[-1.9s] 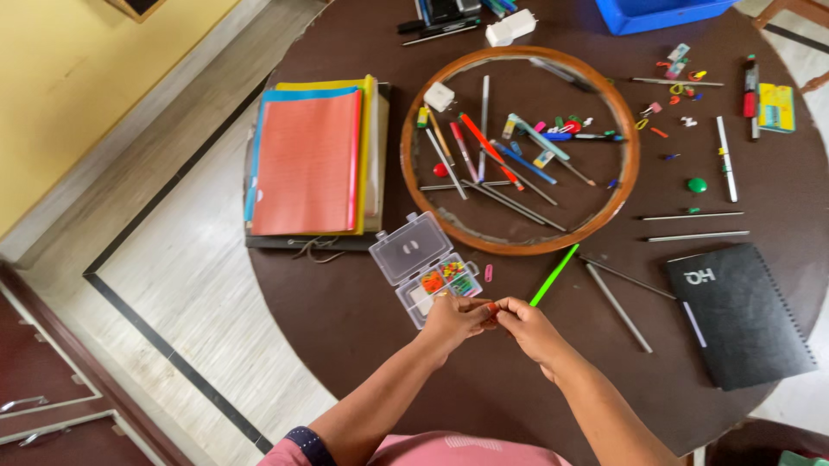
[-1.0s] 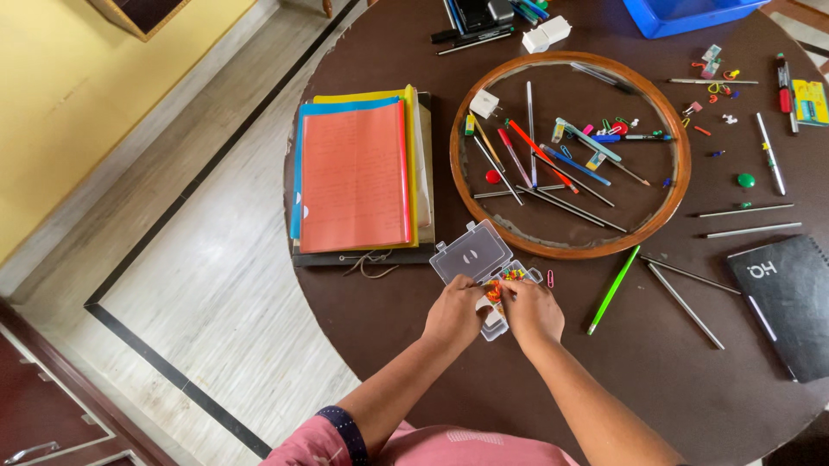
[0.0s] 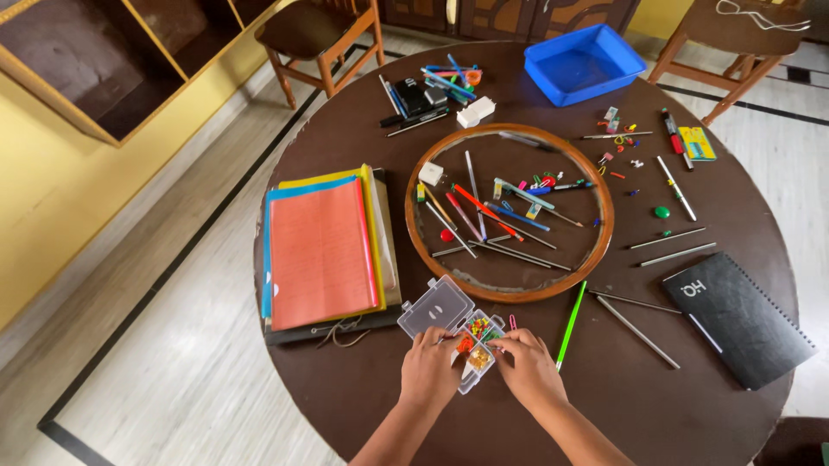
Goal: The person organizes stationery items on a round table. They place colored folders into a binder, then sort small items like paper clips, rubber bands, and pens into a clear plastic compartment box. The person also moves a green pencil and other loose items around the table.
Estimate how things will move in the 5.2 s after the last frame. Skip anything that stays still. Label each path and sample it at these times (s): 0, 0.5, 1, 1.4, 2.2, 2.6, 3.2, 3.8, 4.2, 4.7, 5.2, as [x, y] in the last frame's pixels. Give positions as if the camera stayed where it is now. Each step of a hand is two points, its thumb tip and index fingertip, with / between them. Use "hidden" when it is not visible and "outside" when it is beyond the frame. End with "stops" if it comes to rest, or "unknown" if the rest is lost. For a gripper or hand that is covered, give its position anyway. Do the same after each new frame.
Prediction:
clear plastic compartment box: [449, 329] [493, 290] stops
light blue pen: [525, 194] [525, 194] [525, 194] [542, 183] [520, 213] stops
blue paper clip: hidden hidden hidden hidden [540, 164] [540, 164] [540, 164] [540, 164] [540, 164] [540, 181] [540, 197]
blue paper clip: hidden hidden [541, 170] [541, 170] [541, 170] [541, 170] [541, 170] [541, 170] [541, 170] [536, 183] [541, 192]
left hand: [460, 358]/[464, 336] [538, 316]/[530, 294] [594, 295]/[554, 260] [602, 305]/[552, 268] [602, 319]/[556, 278] [604, 316]/[560, 276] [610, 306]/[564, 271] [599, 320]/[570, 291] [612, 322]/[569, 286] [611, 312]/[568, 279] [608, 305]/[566, 271]
right hand: [495, 354]/[491, 343] [567, 292]/[564, 286] [560, 195]/[559, 176] [566, 197]/[566, 189] [550, 194]/[549, 188] [508, 175]/[503, 175] [486, 182]/[483, 179] [530, 271]/[524, 263] [542, 187]/[543, 172] [534, 203]/[538, 200] [540, 206]/[543, 205]

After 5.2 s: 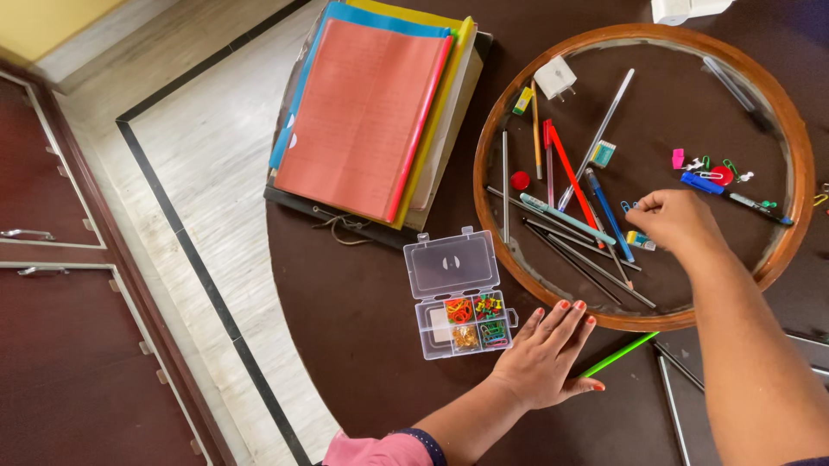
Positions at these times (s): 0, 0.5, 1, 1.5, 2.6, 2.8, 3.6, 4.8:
blue-capped marker: [734, 198] [734, 198] [734, 198] [695, 208] [771, 236] stops
blue paper clip: [631, 207] [489, 331] hidden hidden hidden hidden hidden hidden
blue paper clip: [626, 207] [485, 331] hidden hidden hidden hidden hidden hidden
left hand: [600, 390]/[586, 317] [582, 381]/[581, 314] [587, 399]/[573, 328] [588, 408]/[574, 334] [591, 406]/[576, 333] [593, 405]/[579, 332] [587, 399]/[611, 359] [488, 306]/[487, 268]
right hand: [628, 214]/[636, 214] [487, 337]/[492, 326] [604, 256]/[612, 250] [701, 199]/[714, 171] [689, 186]/[692, 172] [691, 185]/[692, 179] [483, 297]/[479, 291] [645, 254]/[649, 245]

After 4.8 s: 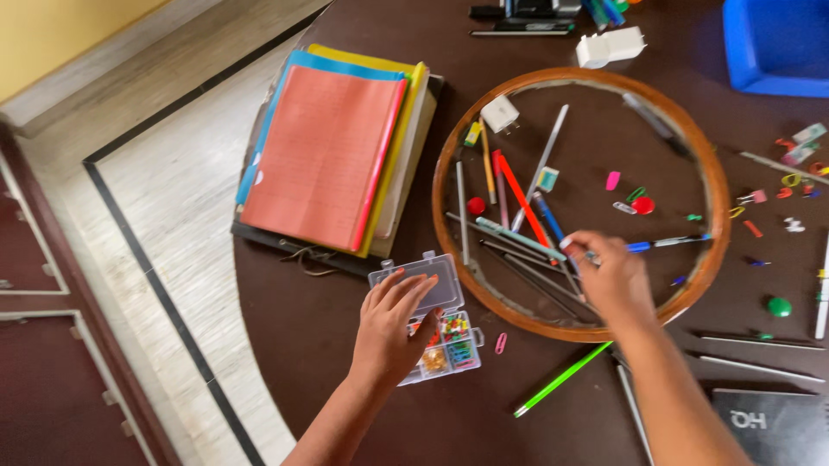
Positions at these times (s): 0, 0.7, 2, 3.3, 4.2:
white paper clip: [624, 207] [624, 207] [624, 207] [624, 207] [598, 221]
left hand: [436, 312]/[432, 277] [441, 333]/[447, 300] [449, 335]/[452, 298] [427, 337]/[435, 301] [435, 333]/[441, 295]
right hand: [571, 253]/[574, 245] [600, 234]/[599, 226] [593, 278]/[590, 267] [567, 287]/[572, 276] [600, 226]/[599, 218]

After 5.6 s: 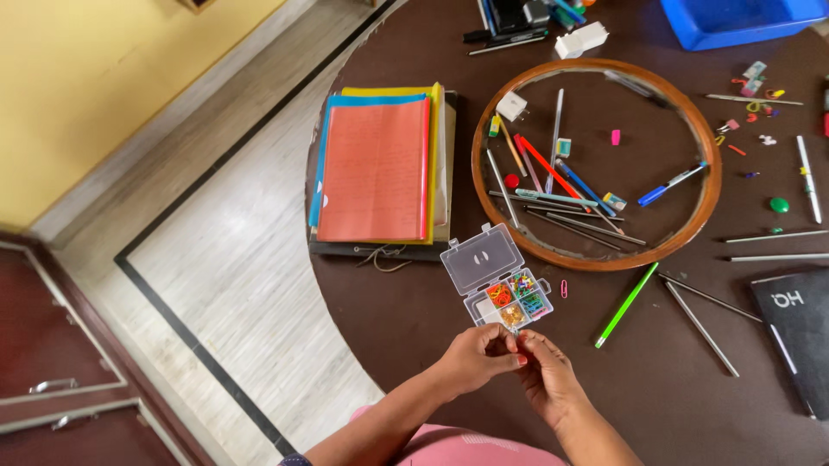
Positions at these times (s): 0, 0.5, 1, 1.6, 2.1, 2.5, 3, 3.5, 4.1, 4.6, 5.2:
red round magnet: hidden [490, 369] [448, 359] [418, 331] [365, 314] [371, 311] [453, 351] [534, 390] [529, 355] [504, 350] [574, 350]
red round magnet: [512, 180] [512, 180] [512, 180] [512, 180] [509, 187] [506, 193] [465, 351] [536, 389] [521, 355] [500, 348] [562, 349]
pink paper clip: [563, 289] [563, 289] [563, 289] [563, 289] [563, 289] [563, 289] [563, 289] [563, 289] [556, 311] [548, 332] hidden
left hand: [520, 361]/[508, 353] [493, 385]/[484, 364] [457, 359]/[449, 348] [426, 329]/[421, 322] [376, 317]/[386, 309] [385, 316]/[387, 312] [448, 343]/[455, 339] [527, 381]/[529, 373] [507, 336]/[518, 335] [495, 331]/[496, 328] [554, 332]/[558, 330]
right hand: [528, 338]/[523, 336] [511, 355]/[509, 350] [522, 328]/[522, 321] [509, 314]/[513, 310] [496, 202]/[487, 189] [501, 197]/[505, 191] [468, 356]/[476, 346] [551, 389]/[541, 378] [559, 332]/[550, 315] [553, 326]/[558, 319] [642, 350]/[640, 344]

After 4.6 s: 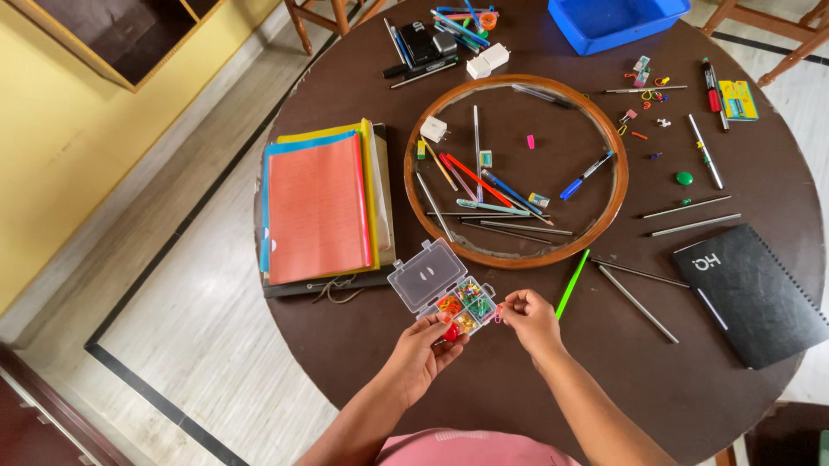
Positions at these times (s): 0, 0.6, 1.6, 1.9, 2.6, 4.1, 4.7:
red round magnet: [451, 333] [503, 321] [616, 282] [620, 281] [564, 309] [614, 307] [660, 279]
red round magnet: [452, 335] [523, 318] [672, 257] [679, 257] [601, 302] [682, 299] [732, 253]
green round magnet: [683, 177] [683, 177] [683, 177] [683, 177] [683, 177] [683, 177] [678, 193]
pink paper clip: [499, 315] hidden [530, 303] stops
dark grey pencil: [685, 206] [685, 206] [685, 206] [680, 237] [694, 244] stops
silver grey pencil: [694, 224] [694, 224] [694, 224] [689, 243] [702, 244] stops
left hand: [445, 320]/[447, 319] [497, 310]/[500, 308] [609, 276]/[608, 269] [616, 272]/[615, 268] [557, 301]/[558, 294] [606, 291]/[609, 291] [646, 263]/[651, 266]
right hand: [502, 308]/[506, 301] [584, 312]/[582, 308] [702, 208]/[693, 203] [695, 221]/[693, 217] [631, 260]/[630, 252] [697, 237]/[694, 234] [701, 191]/[694, 181]

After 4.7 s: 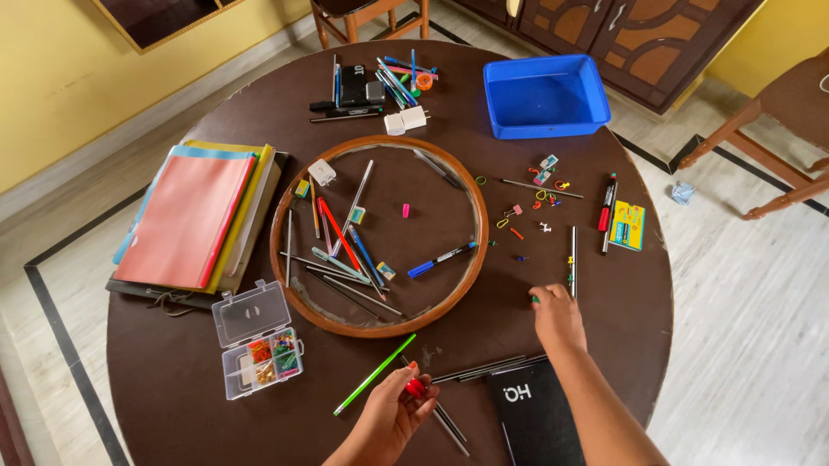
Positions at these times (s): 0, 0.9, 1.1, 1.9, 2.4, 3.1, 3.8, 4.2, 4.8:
clear plastic compartment box: [258, 339] [258, 339] [258, 339] [258, 339] [258, 339] [258, 339] [258, 339] [258, 339] [227, 323]
red round magnet: [416, 387] [453, 363] [444, 361] [438, 373] [430, 376] [409, 376] [359, 385] [223, 398] [137, 409]
red round magnet: [417, 390] [454, 365] [445, 363] [439, 375] [432, 378] [411, 378] [361, 387] [224, 400] [138, 411]
green round magnet: [535, 299] [444, 368] [437, 367] [429, 378] [422, 381] [400, 380] [344, 395] [196, 410] [102, 424]
left hand: [409, 366]/[417, 371] [445, 347]/[451, 351] [438, 344]/[444, 349] [428, 356]/[439, 360] [423, 358]/[431, 363] [401, 359]/[409, 365] [354, 368]/[361, 371] [217, 377]/[227, 381] [132, 381]/[130, 399]
right hand: [535, 305]/[533, 292] [532, 303]/[535, 293] [554, 276]/[564, 259] [538, 264]/[537, 255] [518, 260]/[513, 255] [497, 250]/[493, 239] [440, 317]/[441, 310] [278, 322]/[282, 311] [268, 333]/[267, 320]

